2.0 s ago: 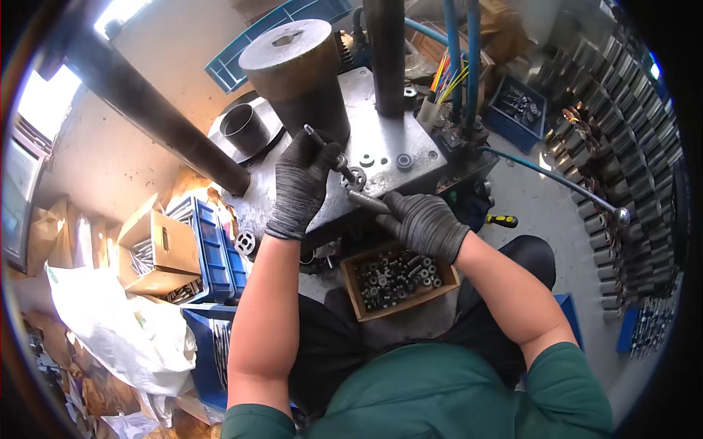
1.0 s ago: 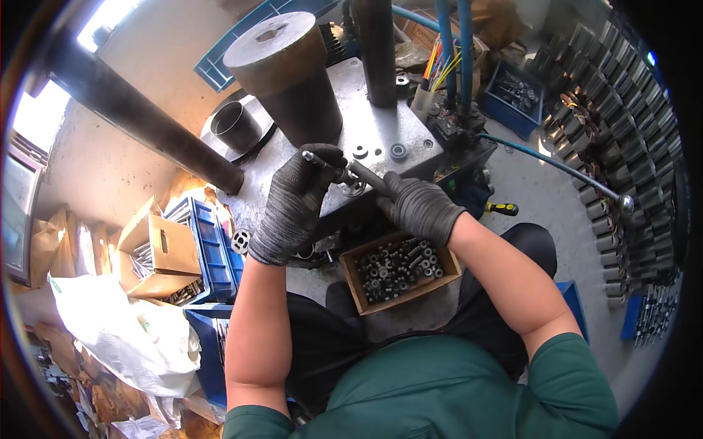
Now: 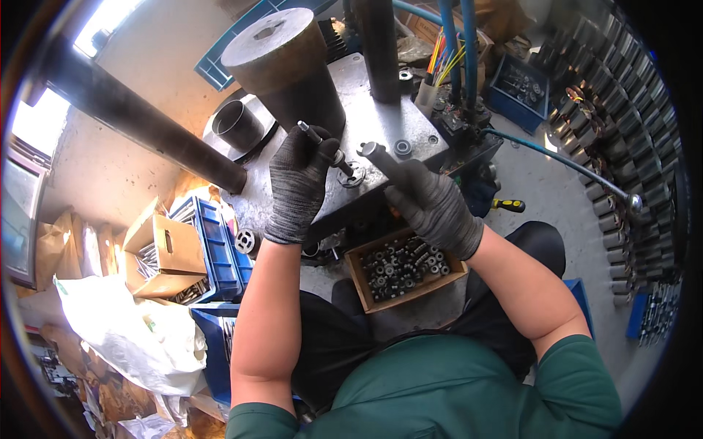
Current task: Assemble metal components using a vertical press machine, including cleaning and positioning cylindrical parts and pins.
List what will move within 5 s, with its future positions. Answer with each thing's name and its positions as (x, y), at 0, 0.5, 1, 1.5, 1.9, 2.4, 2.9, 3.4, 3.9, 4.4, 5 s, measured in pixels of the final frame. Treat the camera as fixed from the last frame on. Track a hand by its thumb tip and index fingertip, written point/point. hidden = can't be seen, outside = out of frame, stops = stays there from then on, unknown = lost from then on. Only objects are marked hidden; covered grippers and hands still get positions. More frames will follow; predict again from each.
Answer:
steel shaft with collar: (328, 150) (296, 156) (302, 161) (233, 151) (244, 158) (288, 147) (326, 193) (318, 203) (322, 197) stops
narrow steel tube: (389, 168) (389, 170) (392, 193) (315, 194) (293, 183) (269, 172) stops
slotted metal rotor: (350, 176) (350, 176) (350, 176) (350, 176) (435, 171) (486, 171) (511, 171) hidden hidden hidden hidden
left hand: (336, 142)/(330, 140) (303, 151)/(298, 150) (295, 142)/(295, 143) (232, 134)/(230, 135) (237, 137)/(230, 133) (297, 146)/(288, 138) (340, 220)/(341, 206) (319, 231)/(324, 204) (177, 274)/(168, 253) (228, 419)/(223, 415) (323, 417)/(320, 419)
right hand: (388, 193)/(398, 181) (400, 200)/(411, 185) (407, 218)/(411, 202) (347, 213)/(333, 199) (301, 164)/(298, 148) (380, 199)/(360, 187) (503, 170)/(501, 170) (510, 172)/(511, 172) (490, 157)/(487, 158) (518, 148)/(514, 147) (529, 150)/(529, 149)

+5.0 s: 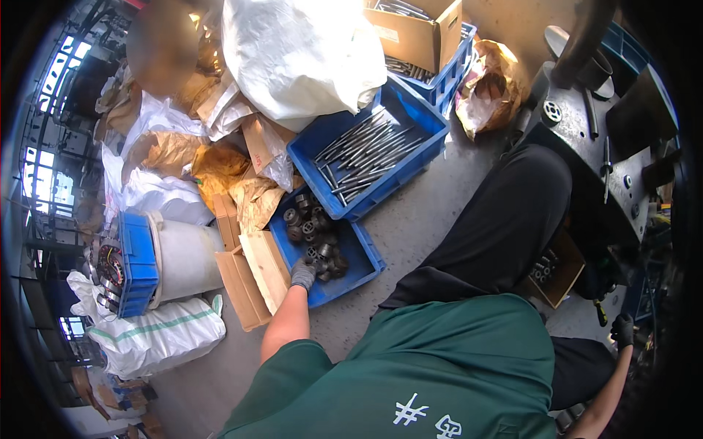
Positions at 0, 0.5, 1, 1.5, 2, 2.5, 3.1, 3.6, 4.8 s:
round metal rotor with holes: hidden hidden (307, 257) (320, 254) (525, 140) (589, 258) (598, 250) hidden (603, 267)
dark blue cloth: (596, 284) (596, 284) (596, 284) (596, 284) (596, 284) (596, 284) (604, 280) (605, 255) (621, 265)
left hand: (317, 261)/(310, 259) (325, 274)/(315, 254) (328, 272)/(316, 258) (325, 255)/(325, 251) (518, 147)/(545, 118) (592, 261)/(591, 251) (597, 258)/(601, 247) (597, 273)/(608, 265) (599, 274)/(614, 256)
right hand: (617, 316)/(618, 315) (612, 334)/(617, 337) (611, 336)/(614, 338) (614, 332)/(614, 330) (615, 296)/(617, 288) (572, 285)/(573, 273) (620, 287)/(615, 278) (616, 269)/(608, 260) (621, 268)/(612, 255)

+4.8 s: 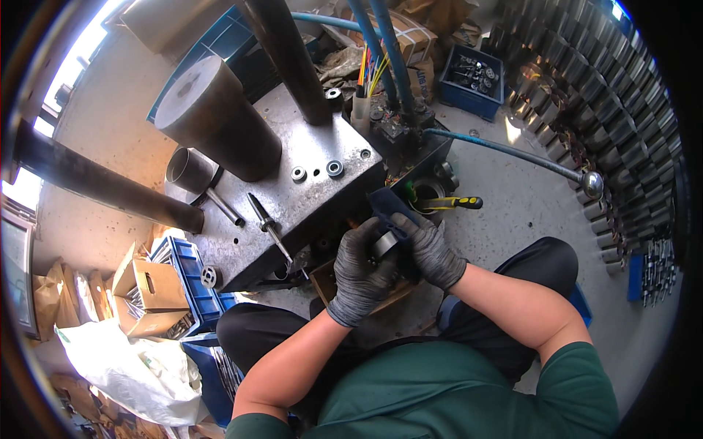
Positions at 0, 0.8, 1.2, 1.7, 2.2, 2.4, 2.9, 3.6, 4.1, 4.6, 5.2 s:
round metal rotor with holes: (384, 244) (382, 234) (391, 245) (401, 259) (396, 258) (394, 257) (389, 256) (393, 234) (388, 242) (379, 240) (280, 233)
dark blue cloth: (392, 211) (402, 211) (372, 233) (388, 205) (388, 234) (382, 236) (401, 233) (406, 218) (401, 218) (400, 215) (412, 220)
left hand: (393, 248)/(376, 224) (395, 244)/(383, 232) (376, 239)/(387, 228) (393, 262)/(402, 238) (392, 254)/(379, 227) (393, 255)/(379, 224) (396, 271)/(385, 251) (372, 249)/(365, 223) (392, 257)/(383, 233) (374, 253)/(378, 233) (271, 238)/(276, 221)
right hand: (397, 212)/(382, 213) (402, 214)/(397, 214) (376, 257)/(377, 213) (386, 222)/(387, 211) (400, 241)/(381, 215) (388, 241)/(372, 222) (405, 231)/(384, 222) (405, 223)/(392, 215) (411, 218)/(397, 200) (402, 219)/(398, 207) (411, 221)/(413, 201)

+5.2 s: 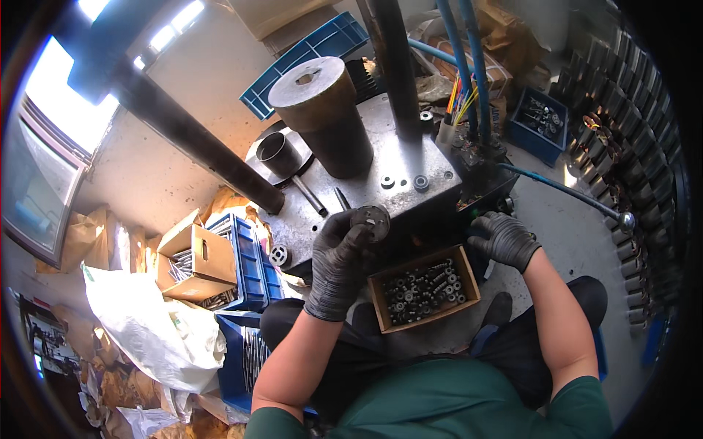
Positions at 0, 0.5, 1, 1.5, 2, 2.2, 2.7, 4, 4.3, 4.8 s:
steel shaft with collar: (343, 201) (343, 201) (343, 201) (343, 201) (343, 201) (343, 201) (343, 201) (365, 242) (365, 240) (372, 245)
narrow steel tube: (309, 195) (309, 195) (309, 195) (309, 195) (309, 195) (309, 195) (309, 195) (309, 195) (314, 196) (350, 216)
round metal rotor with holes: (370, 224) (320, 232) (320, 232) (244, 202) (296, 77) (297, 77) stops
left hand: (364, 226)/(366, 214) (297, 223)/(287, 212) (325, 238)/(312, 213) (262, 203)/(236, 195) (294, 80)/(288, 75) (296, 80)/(286, 76) (310, 169)/(322, 150) (389, 231)/(384, 223) (389, 228)/(385, 221) (392, 235)/(391, 226)
right hand: (473, 243)/(478, 226) (452, 268)/(451, 252) (454, 284)/(450, 264) (446, 295)/(439, 271) (423, 299)/(418, 278) (425, 301)/(420, 280) (431, 296)/(428, 273) (344, 204)/(330, 200) (338, 202)/(326, 200) (381, 233)/(374, 228)

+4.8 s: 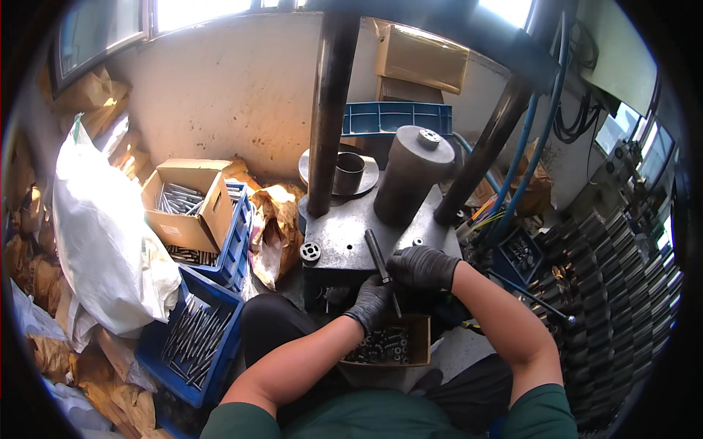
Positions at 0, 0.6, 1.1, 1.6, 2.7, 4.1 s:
steel shaft with collar: (388, 283) (417, 185) (409, 117) (414, 120) (415, 125) (424, 118)
narrow steel tube: (376, 254) (372, 151) (392, 75) (403, 76) (415, 71) (432, 73)
blue lever with steel knob: (531, 295) (525, 295) (527, 290) (527, 289) (532, 285) (516, 313)
left hand: (396, 284)/(395, 278) (414, 182)/(405, 163) (410, 107)/(404, 97) (418, 113)/(411, 99) (421, 113)/(416, 102) (430, 118)/(424, 109)
right hand: (400, 277)/(394, 271) (539, 325)/(541, 313) (527, 318)/(537, 294) (533, 305)/(539, 292) (552, 289)/(560, 269) (517, 357)/(525, 358)

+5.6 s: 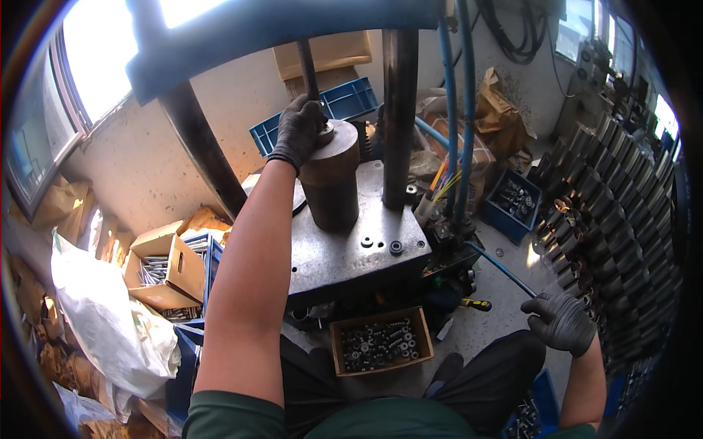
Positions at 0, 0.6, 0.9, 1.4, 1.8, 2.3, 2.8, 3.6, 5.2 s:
steel shaft with collar: (321, 116) (322, 116) (319, 116) (323, 115) (327, 117) hidden hidden hidden (339, 124)
narrow steel tube: (309, 70) (310, 70) (311, 72) (316, 69) (319, 65) (328, 65) (331, 63) (325, 71) (299, 68)
round metal rotor with holes: (325, 134) (325, 134) (325, 134) (325, 134) (328, 133) hidden hidden hidden (343, 133)
blue lever with steel knob: (509, 274) (509, 271) (521, 227) (506, 207) (514, 214) (521, 262) stops
left hand: (319, 104)/(322, 103) (318, 106)/(323, 100) (309, 106)/(318, 96) (291, 105)/(295, 99) (318, 101)/(319, 96) (339, 100)/(331, 100) (338, 100)/(333, 100) (339, 105)/(335, 103) (333, 86)/(330, 90)
right hand: (533, 322)/(529, 311) (536, 314)/(533, 300) (551, 176)/(552, 169) (526, 126)/(526, 124) (541, 154)/(537, 141) (432, 285)/(427, 268) (380, 244)/(384, 239) (399, 244)/(406, 240) (542, 284)/(551, 275)

